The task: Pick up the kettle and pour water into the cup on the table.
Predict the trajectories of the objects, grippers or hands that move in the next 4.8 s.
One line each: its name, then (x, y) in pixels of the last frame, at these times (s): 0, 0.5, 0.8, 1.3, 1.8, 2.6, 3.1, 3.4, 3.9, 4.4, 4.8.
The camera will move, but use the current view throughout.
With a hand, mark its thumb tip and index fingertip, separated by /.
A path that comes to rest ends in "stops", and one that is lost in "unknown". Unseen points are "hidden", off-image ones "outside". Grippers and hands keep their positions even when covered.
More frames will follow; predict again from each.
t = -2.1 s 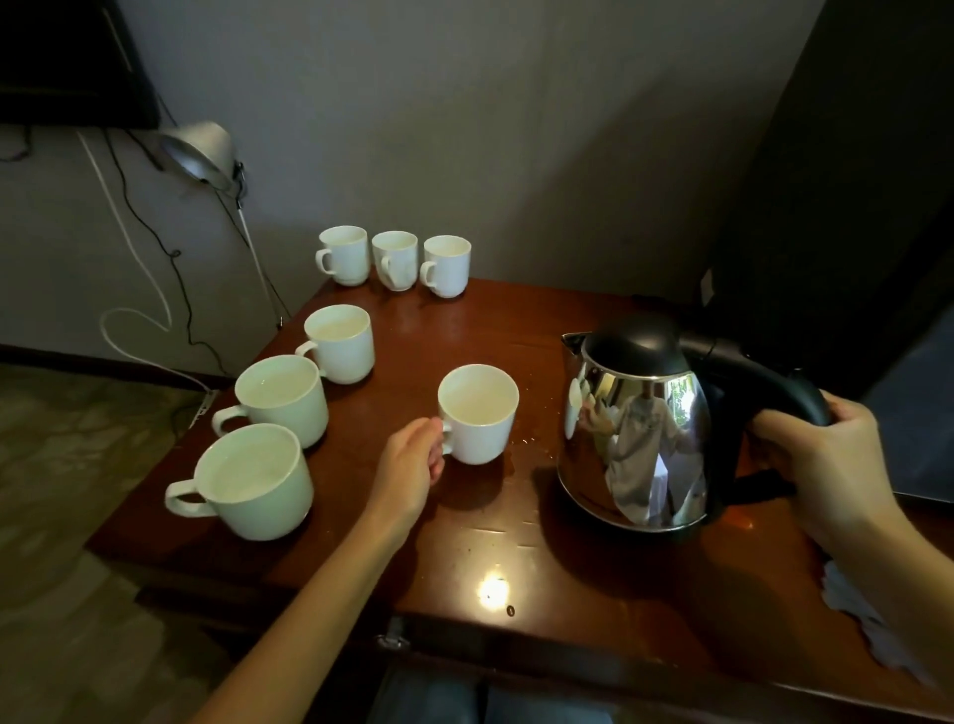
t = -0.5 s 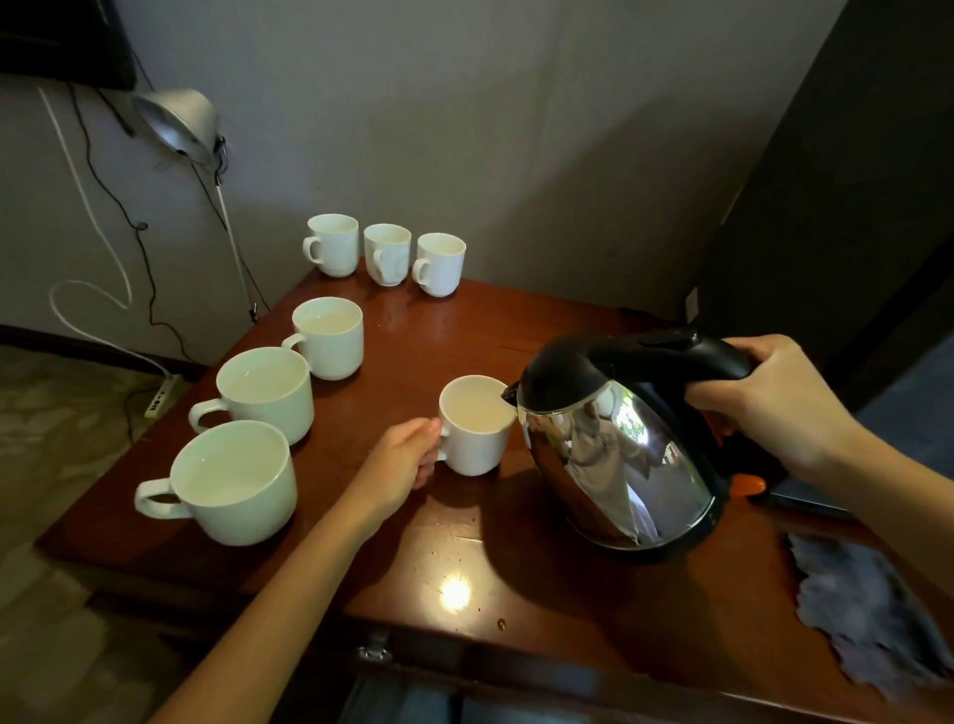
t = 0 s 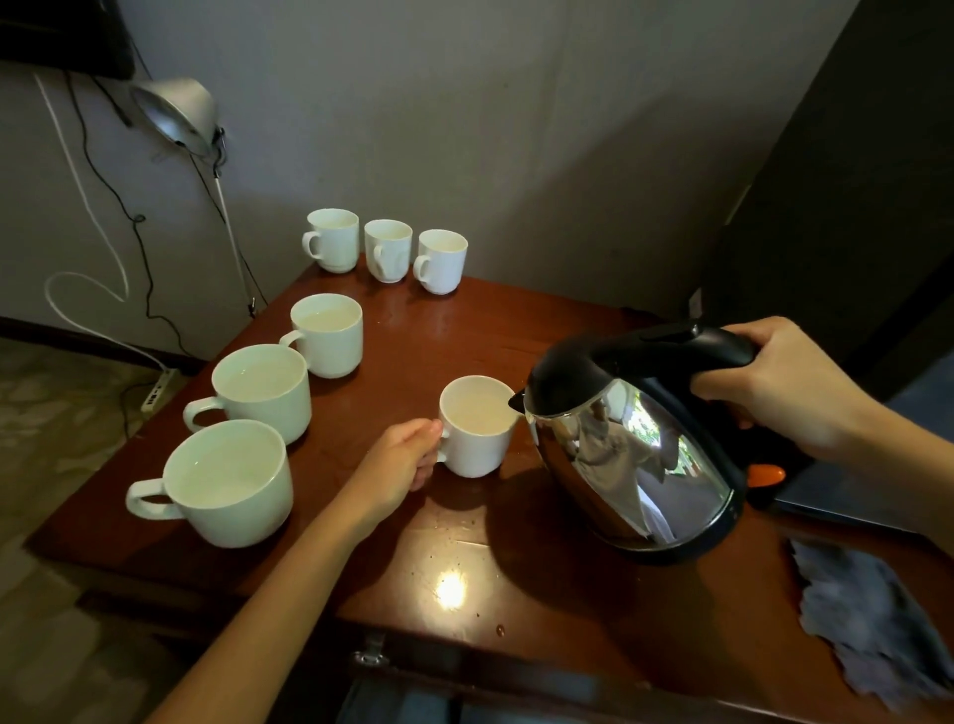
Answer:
steel electric kettle with black handle: (634, 448) (634, 434) (634, 433) (634, 430) (633, 427) (633, 425) (633, 425) (633, 429) (634, 432) (631, 447) (619, 432)
white ceramic mug: (479, 425) (479, 426) (477, 425) (477, 426) (477, 425) (477, 426) (477, 426) (477, 425) (477, 426) (477, 426) (460, 419)
left hand: (439, 420)/(436, 453) (439, 420)/(433, 455) (439, 421)/(433, 454) (439, 422)/(432, 452) (438, 421)/(432, 453) (439, 422)/(430, 454) (438, 420)/(430, 454) (437, 421)/(430, 452) (439, 421)/(428, 452) (437, 420)/(431, 452) (417, 417)/(416, 451)
right hand: (684, 387)/(684, 377) (660, 357)/(659, 345) (658, 356)/(655, 342) (655, 350)/(652, 341) (650, 343)/(648, 334) (646, 341)/(650, 336) (644, 340)/(646, 335) (650, 344)/(653, 337) (654, 348)/(652, 339) (684, 385)/(682, 377) (687, 397)/(689, 386)

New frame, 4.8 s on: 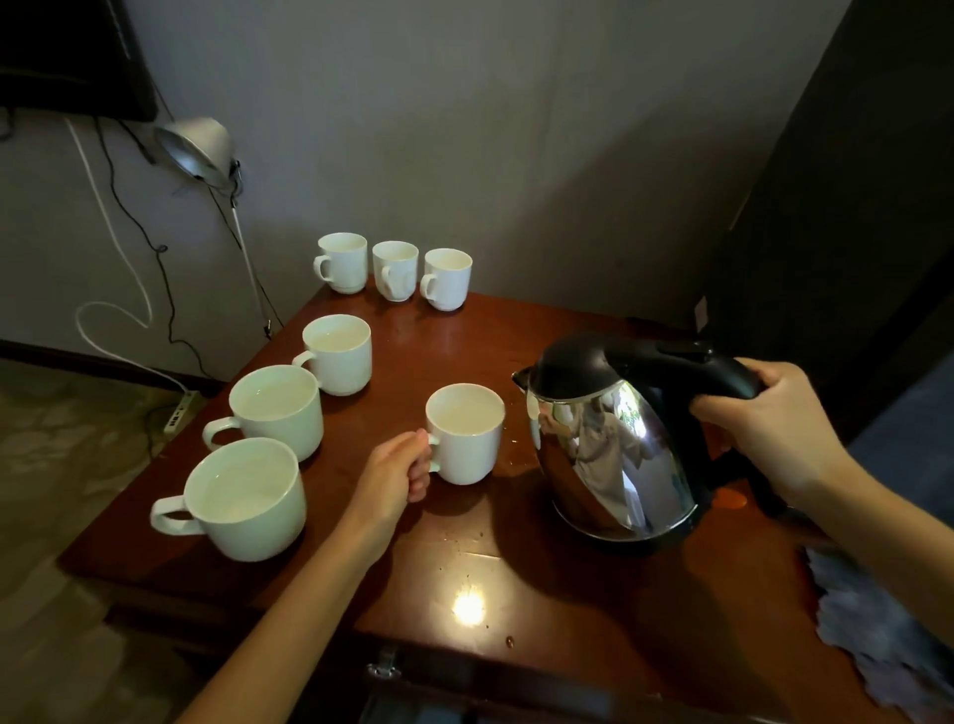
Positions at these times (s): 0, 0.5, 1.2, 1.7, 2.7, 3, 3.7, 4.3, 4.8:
steel electric kettle with black handle: (619, 442) (611, 434) (614, 436) (620, 436) (620, 419) (616, 419) (618, 431) (642, 483) (617, 479)
white ceramic mug: (465, 433) (393, 380) (398, 377) stops
white ceramic mug: (447, 279) (447, 279) (447, 279) (447, 279) (450, 280) (450, 281) (479, 223) (469, 480) (458, 482)
left hand: (423, 432)/(423, 465) (367, 389)/(373, 415) (371, 377)/(384, 406) (459, 341)/(439, 306) unknown
right hand: (685, 405)/(685, 395) (685, 405)/(683, 397) (684, 409)/(687, 400) (687, 409)/(689, 408) (691, 391)/(699, 396) (688, 391)/(692, 393) (693, 399)/(695, 402) (717, 441)/(725, 441) (680, 428)/(676, 418)

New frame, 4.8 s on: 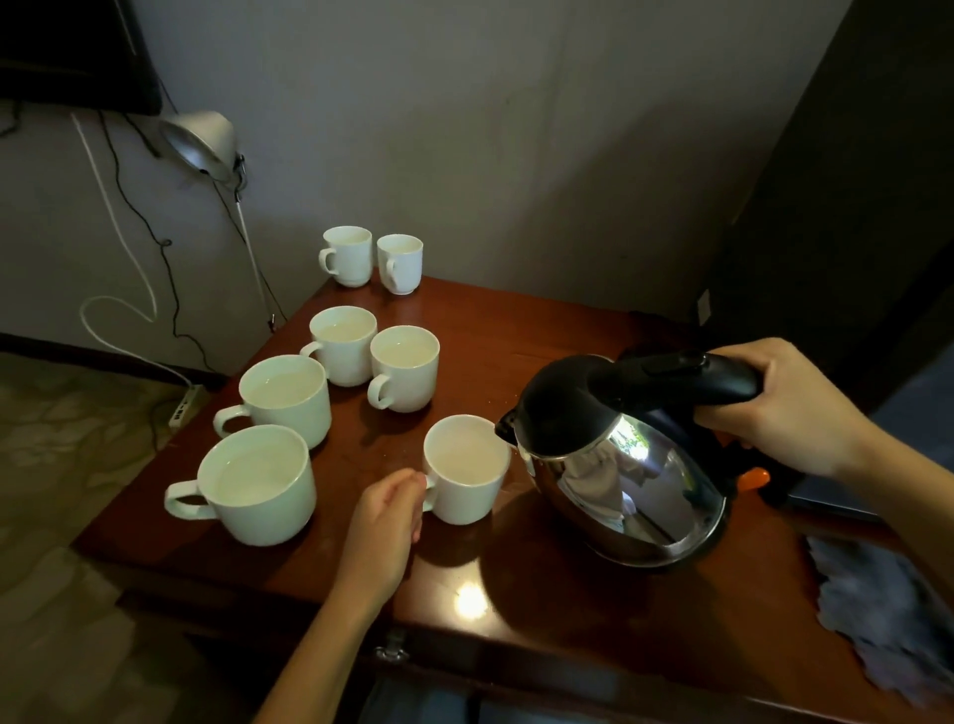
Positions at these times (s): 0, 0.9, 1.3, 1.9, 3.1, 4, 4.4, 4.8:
steel electric kettle with black handle: (623, 464) (614, 434) (615, 430) (611, 428) (611, 425) (612, 425) (611, 426) (613, 434)
right hand: (685, 413)/(682, 404) (637, 357)/(634, 347) (627, 352)/(622, 341) (622, 352)/(619, 342) (620, 347)/(625, 342) (621, 347)/(622, 346) (621, 349)/(623, 347) (636, 359)/(631, 353)

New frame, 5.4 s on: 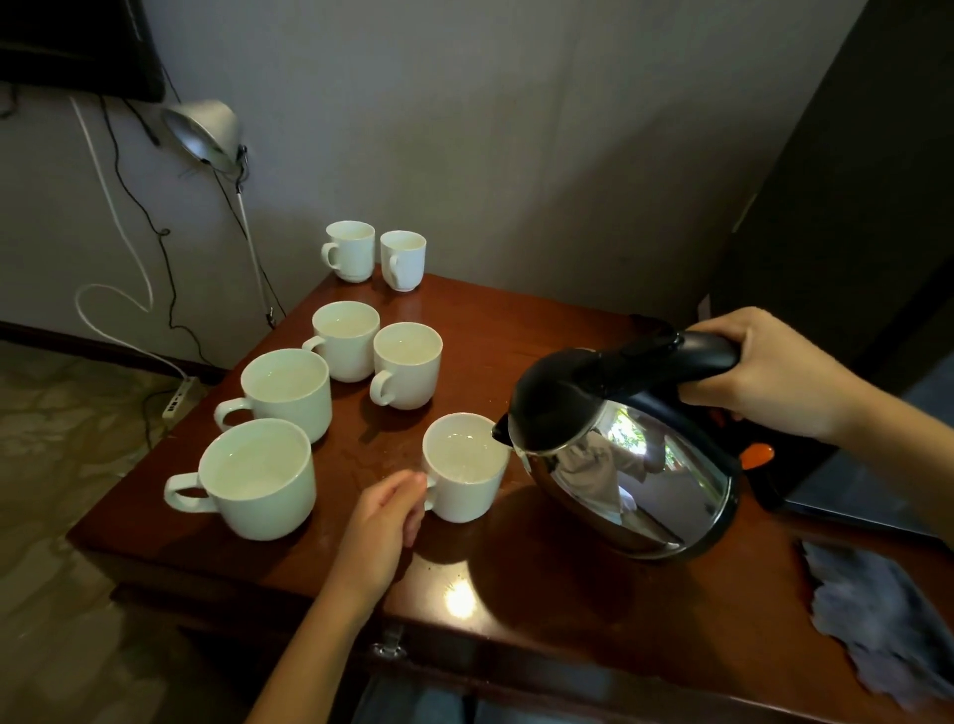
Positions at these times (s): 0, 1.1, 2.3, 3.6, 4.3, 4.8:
steel electric kettle with black handle: (625, 455) (595, 439) (610, 436) (602, 420) (678, 460) (740, 473)
white ceramic mug: (465, 467) (394, 434) stops
white ceramic mug: (402, 260) (402, 260) (402, 260) (424, 254) (493, 411) (549, 490)
left hand: (422, 473)/(417, 516) (345, 446)/(366, 451) (430, 263)/(434, 256) (410, 253)/(414, 255) (434, 412)/(441, 449) (493, 485)/(491, 524)
right hand: (667, 393)/(661, 384) (671, 409)/(673, 400) (685, 404)/(684, 397) (676, 390)/(671, 382) (771, 434)/(776, 417) (809, 415)/(799, 383)

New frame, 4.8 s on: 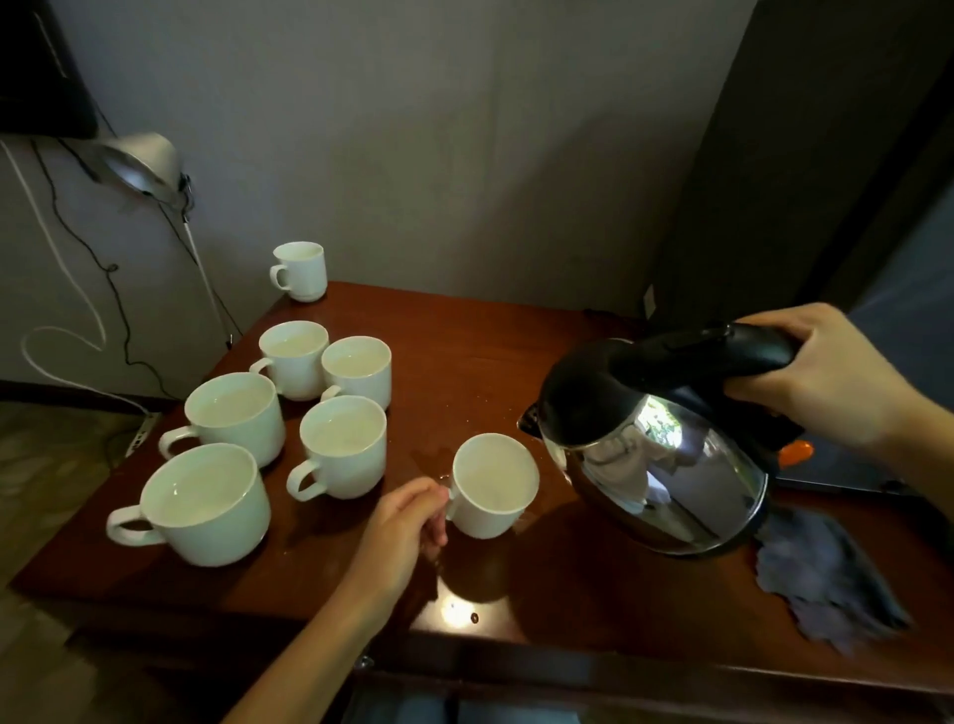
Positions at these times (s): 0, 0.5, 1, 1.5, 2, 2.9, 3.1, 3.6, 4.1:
steel electric kettle with black handle: (656, 448) (635, 447) (625, 436) stops
left hand: (442, 487)/(440, 524) (434, 499)/(431, 534) (434, 498)/(427, 534) stops
right hand: (711, 389)/(695, 359) (655, 380)/(650, 370) (628, 365)/(620, 355) (613, 359)/(608, 353) stops

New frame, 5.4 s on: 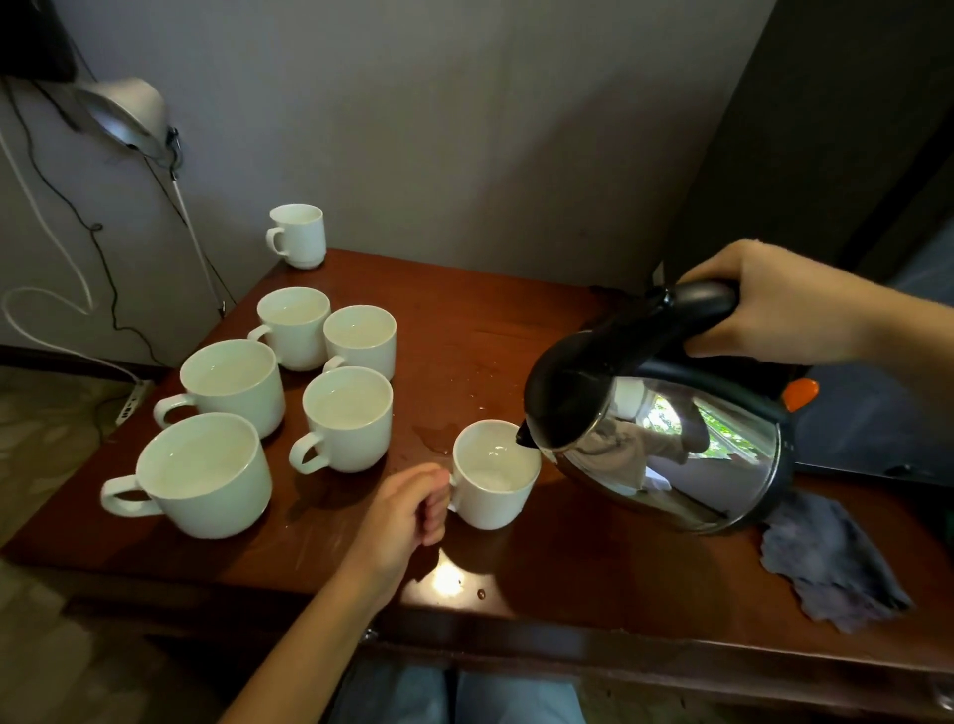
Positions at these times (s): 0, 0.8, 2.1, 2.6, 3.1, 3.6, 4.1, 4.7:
steel electric kettle with black handle: (659, 430) (640, 408) (607, 423) (576, 381) (550, 352) stops
white ceramic mug: (493, 475) (449, 378) (434, 372) stops
white ceramic mug: (298, 236) (298, 236) (298, 236) (298, 236) (298, 236) (302, 228) (301, 231) (305, 188)
left hand: (445, 474)/(433, 507) (436, 403)/(455, 425) (450, 416)/(428, 396) (363, 261)/(382, 248) (254, 235)/(266, 229) (280, 235)/(252, 224) (285, 230)/(277, 241) (279, 188)/(294, 196)
right hand: (675, 347)/(671, 338) (720, 364)/(722, 344) (687, 401)/(691, 382) (650, 358)/(655, 341) (617, 329)/(616, 317) (609, 319)/(602, 313) (614, 321)/(615, 323) (614, 319)/(612, 321)

